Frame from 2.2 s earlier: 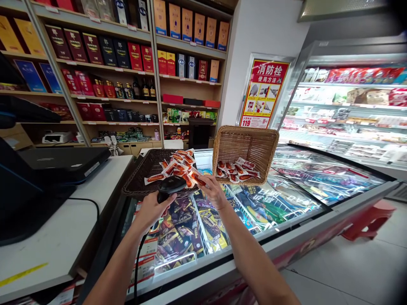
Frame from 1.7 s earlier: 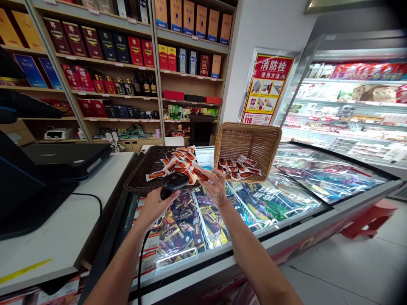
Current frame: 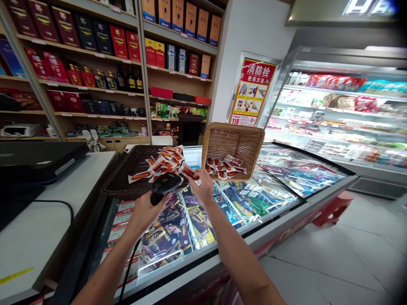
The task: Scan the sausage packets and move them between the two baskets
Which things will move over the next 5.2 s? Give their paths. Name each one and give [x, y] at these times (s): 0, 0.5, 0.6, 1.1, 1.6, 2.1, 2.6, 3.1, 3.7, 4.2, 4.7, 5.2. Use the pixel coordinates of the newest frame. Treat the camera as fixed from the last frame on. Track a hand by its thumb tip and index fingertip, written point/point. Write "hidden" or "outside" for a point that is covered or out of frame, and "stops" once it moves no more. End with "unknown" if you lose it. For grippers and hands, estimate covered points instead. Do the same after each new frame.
black handheld barcode scanner: [164, 186] [147, 177] [125, 178] [96, 181] [133, 182] [161, 183] [161, 182] [166, 185] [163, 184] [133, 178] [130, 180] [154, 182]
red and white sausage packet: [189, 173] [233, 158] hidden hidden hidden hidden hidden hidden hidden hidden hidden hidden
red and white sausage packet: [139, 176] [139, 176] [137, 177] [131, 181] [195, 162] [213, 178] [201, 176] [196, 171] [205, 168] [213, 160] hidden hidden
red and white sausage packet: hidden hidden hidden hidden hidden hidden hidden hidden hidden hidden [175, 173] [194, 172]
left hand: [172, 196]/[160, 205] [160, 185]/[151, 195] [139, 179]/[133, 189] [111, 181]/[113, 190] unknown
right hand: [190, 175]/[193, 179] [228, 155]/[230, 150] [210, 155]/[211, 151] [142, 181]/[137, 177] [192, 160]/[197, 158] [212, 170]/[213, 170] [197, 177]/[200, 171] [195, 173]/[201, 166] [208, 169]/[212, 168] [210, 158]/[214, 152] [167, 177]/[171, 173] [192, 173]/[197, 171]

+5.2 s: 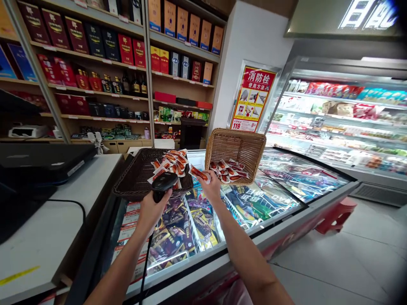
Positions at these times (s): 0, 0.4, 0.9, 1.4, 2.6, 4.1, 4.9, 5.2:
black handheld barcode scanner: [163, 184] [173, 188] [175, 187] [171, 187] [143, 182] [175, 188] [125, 180] [128, 180]
red and white sausage packet: hidden hidden hidden hidden hidden [200, 177] [224, 194] [224, 194]
left hand: [172, 191]/[164, 201] [179, 195]/[171, 204] [181, 196]/[172, 206] [178, 194]/[170, 203] [149, 185]/[147, 192] [181, 196]/[172, 207] [140, 182]/[137, 192] unknown

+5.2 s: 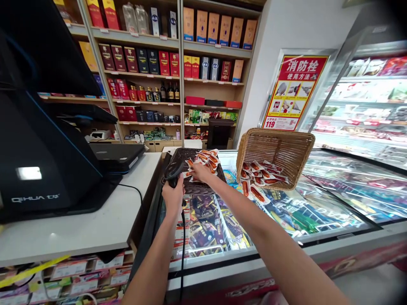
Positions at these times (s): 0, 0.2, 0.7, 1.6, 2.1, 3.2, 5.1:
black handheld barcode scanner: [174, 172] [176, 172] [191, 175] [211, 182] [207, 180] [188, 174] [208, 179]
red and white sausage packet: hidden [189, 169] [220, 170] [232, 176] [265, 182] hidden hidden
red and white sausage packet: hidden hidden hidden hidden hidden [199, 176] [262, 177]
right hand: [194, 172]/[192, 170] [188, 175]/[185, 174] [220, 175]/[215, 176] [238, 188]/[232, 188] [264, 184]/[260, 181] [200, 179]/[199, 176] [260, 177]/[262, 175]

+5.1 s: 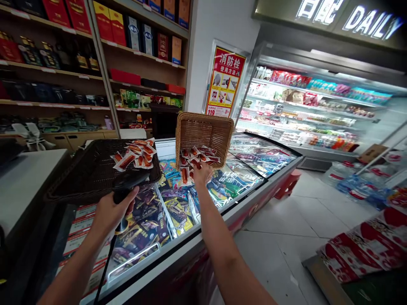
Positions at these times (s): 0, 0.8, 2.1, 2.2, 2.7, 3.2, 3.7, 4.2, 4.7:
black handheld barcode scanner: [129, 182] [81, 184] [137, 184] [137, 184] [137, 185] [125, 182] [83, 186] [91, 187] [107, 187]
red and white sausage packet: hidden [138, 178] [167, 169] [167, 169] [170, 167] [199, 171] hidden hidden hidden
red and white sausage packet: hidden hidden hidden hidden hidden hidden hidden [103, 164] [123, 161]
left hand: [140, 189]/[129, 203] [96, 185]/[94, 196] [145, 192]/[133, 206] [144, 192]/[133, 206] [145, 192]/[135, 206] [136, 188]/[127, 200] [99, 184]/[96, 196] [101, 187]/[107, 192] unknown
right hand: [196, 166]/[198, 164] [134, 183]/[132, 176] [163, 172]/[168, 167] [163, 172]/[168, 167] [170, 169]/[174, 165] [198, 169]/[201, 169] [145, 160]/[142, 159] [126, 167]/[120, 164] [137, 163]/[141, 161]

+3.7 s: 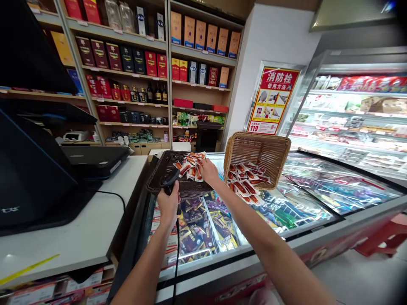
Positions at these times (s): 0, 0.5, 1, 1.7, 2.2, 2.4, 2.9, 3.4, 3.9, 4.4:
black handheld barcode scanner: [169, 180] [171, 181] [181, 184] [194, 187] [198, 188] [199, 187] [195, 184] [185, 182] [174, 180] [179, 181]
red and white sausage packet: hidden [179, 167] [203, 167] [217, 180] [219, 178] [219, 178] [231, 174] [265, 196] [268, 198] [268, 198]
right hand: [202, 167]/[199, 165] [185, 171]/[181, 168] [199, 169]/[201, 168] [217, 181]/[217, 181] [219, 180]/[220, 181] [219, 179]/[220, 181] [231, 176]/[233, 177] [261, 189]/[264, 188] [209, 163]/[209, 163] [201, 165]/[201, 161]

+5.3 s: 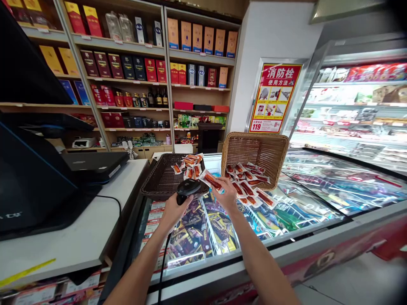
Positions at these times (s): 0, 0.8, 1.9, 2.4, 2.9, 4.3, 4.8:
black handheld barcode scanner: [190, 188] hidden [188, 188] [167, 182] [169, 186] [190, 189] [190, 189]
red and white sausage packet: [212, 181] [211, 182] [231, 174] [241, 173] hidden hidden hidden
red and white sausage packet: hidden hidden hidden hidden [190, 160] [216, 181] [215, 181]
right hand: [214, 185]/[212, 181] [213, 186]/[212, 182] [232, 179]/[233, 175] [236, 179]/[236, 174] [192, 161]/[193, 157] [216, 183]/[216, 180] [216, 183]/[216, 181]

